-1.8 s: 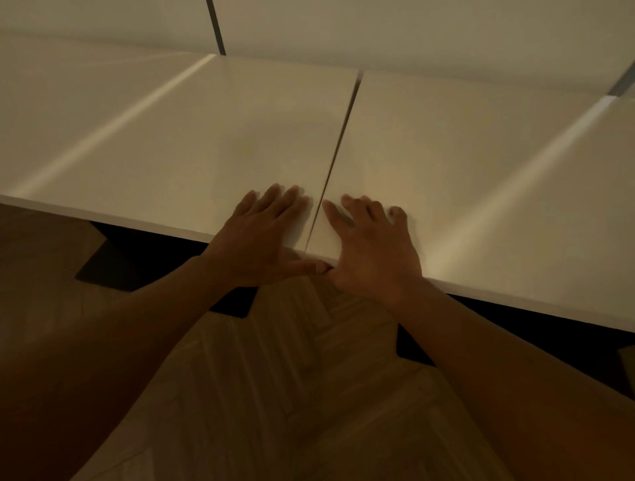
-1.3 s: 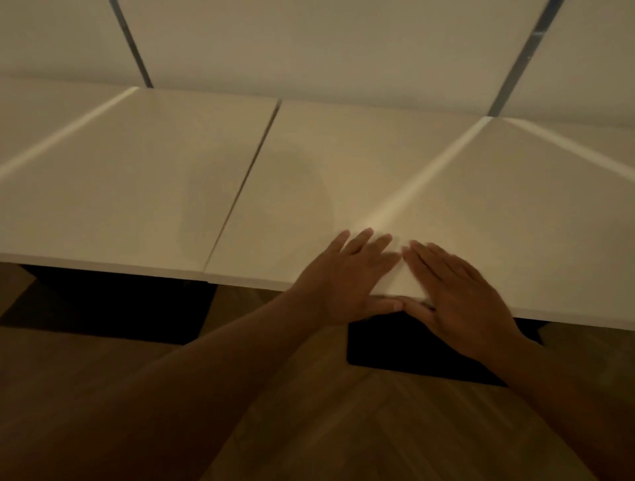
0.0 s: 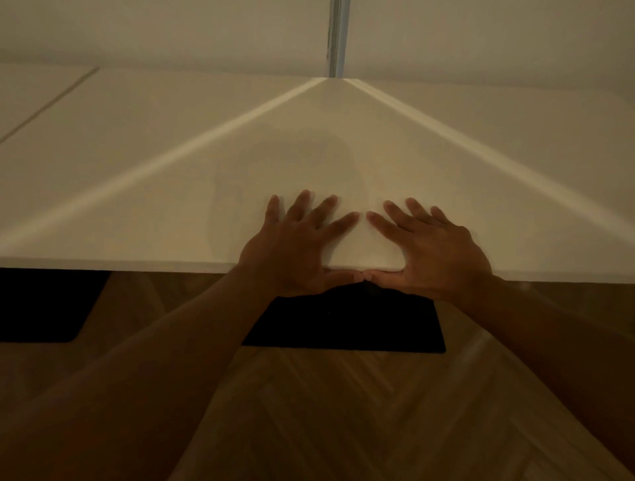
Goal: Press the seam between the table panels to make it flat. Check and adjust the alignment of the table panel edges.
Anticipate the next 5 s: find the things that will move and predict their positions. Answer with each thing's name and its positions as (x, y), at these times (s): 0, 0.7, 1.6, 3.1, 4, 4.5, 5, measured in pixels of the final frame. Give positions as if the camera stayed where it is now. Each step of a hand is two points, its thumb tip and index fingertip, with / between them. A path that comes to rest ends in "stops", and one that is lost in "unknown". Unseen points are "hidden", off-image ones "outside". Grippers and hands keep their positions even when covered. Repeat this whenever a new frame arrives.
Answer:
white table with black base: (342, 164) (338, 160) (353, 160) (625, 171) (634, 147) (629, 136) (602, 147)
left hand: (360, 271)/(356, 207) (359, 272)/(355, 209) (370, 263)/(356, 206) outside outside outside outside
right hand: (365, 274)/(371, 211) (364, 271)/(372, 223) (374, 259)/(373, 223) outside outside outside outside

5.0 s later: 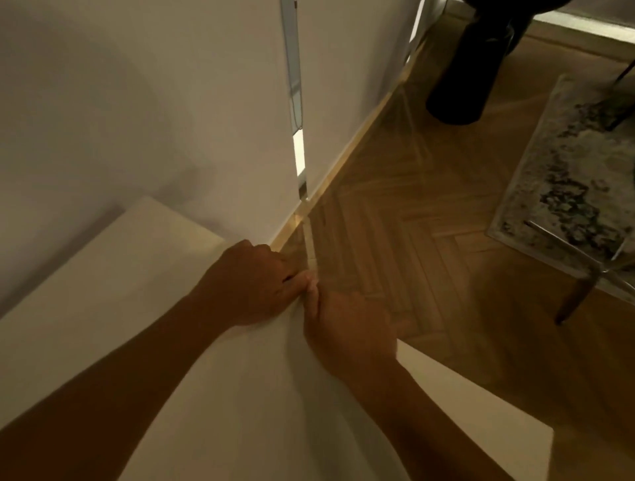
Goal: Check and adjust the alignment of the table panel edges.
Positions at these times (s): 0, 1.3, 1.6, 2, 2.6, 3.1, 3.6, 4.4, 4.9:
white table with black base: (189, 407) (142, 394) (140, 380) (127, 382) (123, 371) outside stops
left hand: (311, 270)/(287, 282) (255, 238)/(225, 256) (210, 217)/(202, 238) (211, 222)/(200, 238) (205, 213)/(191, 237) (161, 223)/(164, 202) outside unknown
right hand: (308, 280)/(311, 311) (252, 251)/(263, 290) (217, 239)/(229, 257) (217, 237)/(225, 252) (205, 221)/(218, 247) (189, 239)/(201, 225) outside/(10, 440) unknown

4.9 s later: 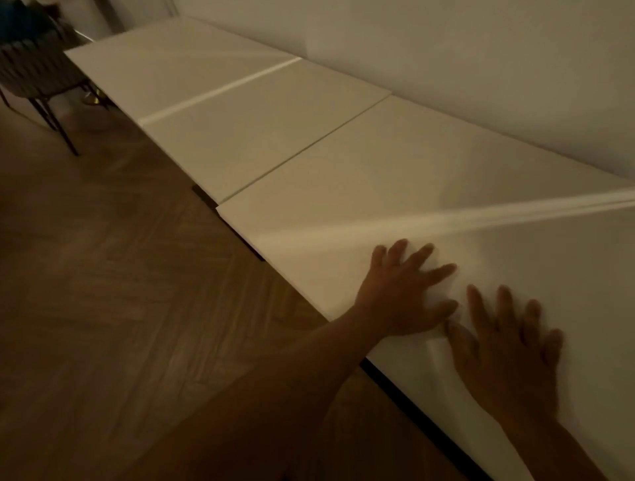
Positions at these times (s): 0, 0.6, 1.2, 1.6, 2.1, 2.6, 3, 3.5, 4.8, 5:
white table with black base: (516, 278) (516, 278) (433, 257) (438, 251) (474, 275) (474, 271) (463, 266) (466, 265) (457, 269) (464, 274)
left hand: (451, 301)/(448, 264) (259, 249)/(268, 213) (259, 219)/(279, 201) (258, 215)/(277, 198) (258, 215)/(277, 194) (254, 212)/(276, 196) (255, 211)/(277, 197) (198, 177)/(195, 185) (213, 179)/(221, 197) (216, 175)/(200, 189)
right hand: (455, 328)/(474, 299) (258, 257)/(282, 212) (259, 236)/(284, 209) (267, 231)/(288, 207) (256, 224)/(281, 199) (262, 223)/(283, 200) (266, 222)/(285, 198) (253, 245)/(279, 201) (216, 211)/(240, 177) (217, 210)/(245, 172)

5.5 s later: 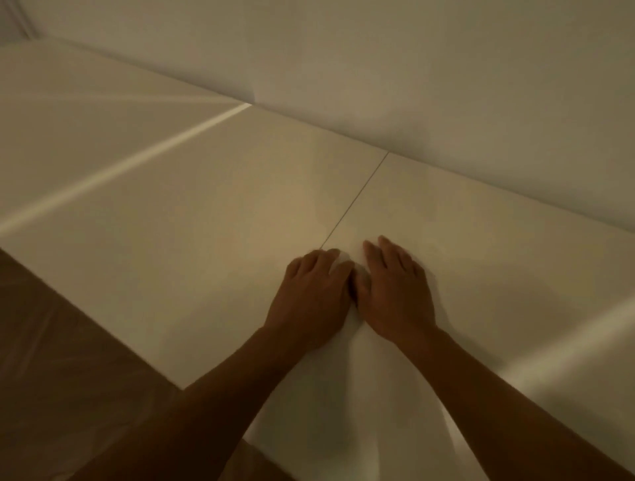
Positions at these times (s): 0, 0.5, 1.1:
left hand: (346, 280)/(349, 258) (385, 192)/(380, 175) (378, 163)/(373, 143)
right hand: (356, 268)/(367, 243) (396, 192)/(405, 182) (386, 164)/(414, 153)

